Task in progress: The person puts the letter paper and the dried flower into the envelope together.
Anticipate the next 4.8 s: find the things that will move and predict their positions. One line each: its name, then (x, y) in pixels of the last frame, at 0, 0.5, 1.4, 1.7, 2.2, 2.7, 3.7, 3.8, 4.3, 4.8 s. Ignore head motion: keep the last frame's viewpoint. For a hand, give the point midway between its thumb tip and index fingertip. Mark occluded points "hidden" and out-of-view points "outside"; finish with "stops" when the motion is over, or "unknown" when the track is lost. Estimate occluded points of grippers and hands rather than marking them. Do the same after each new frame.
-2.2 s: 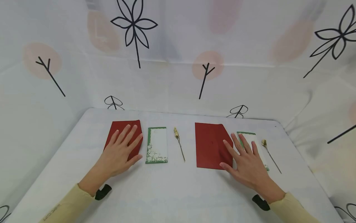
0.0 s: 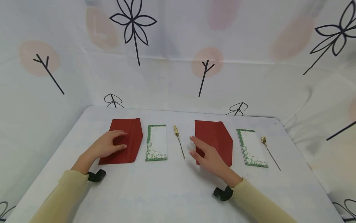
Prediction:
right hand: (195, 146) (178, 143) (158, 138) (151, 136) (138, 138) (134, 146) (134, 150) stops

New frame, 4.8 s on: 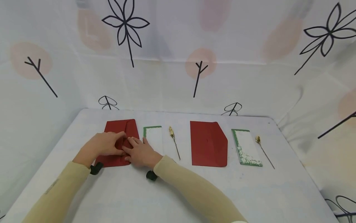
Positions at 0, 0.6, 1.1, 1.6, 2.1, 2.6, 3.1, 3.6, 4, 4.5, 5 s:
right hand: (128, 154) (134, 148) (147, 138) (165, 135) (159, 141) (159, 142) (159, 142) (157, 141) (160, 139) (163, 137) (167, 137)

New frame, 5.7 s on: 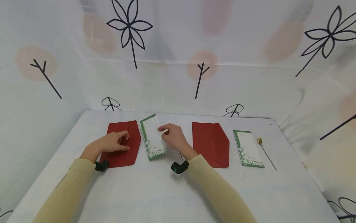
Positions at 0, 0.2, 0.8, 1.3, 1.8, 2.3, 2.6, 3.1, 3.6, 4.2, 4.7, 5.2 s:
green-bordered letter paper: (154, 137) (146, 137) (136, 139) (134, 141) (132, 142) (133, 143) (132, 143) stops
right hand: (165, 133) (159, 134) (146, 137) (145, 138) (142, 139) (143, 141) (141, 142) stops

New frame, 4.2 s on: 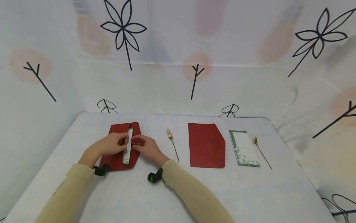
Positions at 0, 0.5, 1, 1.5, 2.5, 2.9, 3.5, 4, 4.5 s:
right hand: (136, 143) (136, 145) (136, 145) (138, 145) (170, 133) (179, 138) (178, 144) (179, 147) (178, 147)

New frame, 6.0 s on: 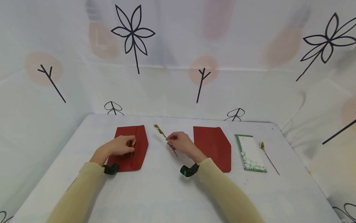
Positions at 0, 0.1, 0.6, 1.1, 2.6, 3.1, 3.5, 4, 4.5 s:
dried yellow flower: (166, 139) (164, 138) (151, 140) (140, 145) (136, 147) stops
right hand: (172, 142) (170, 142) (154, 143) (144, 149) (141, 152) (140, 152) stops

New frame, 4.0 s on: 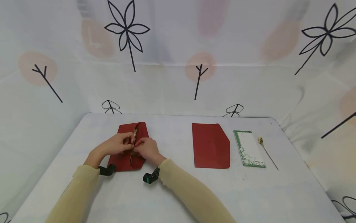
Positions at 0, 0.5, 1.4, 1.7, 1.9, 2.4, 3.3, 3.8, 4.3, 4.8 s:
right hand: (138, 149) (137, 150) (139, 142) (139, 144) (141, 144) (146, 146) (169, 141) (196, 140) (221, 142) (232, 146)

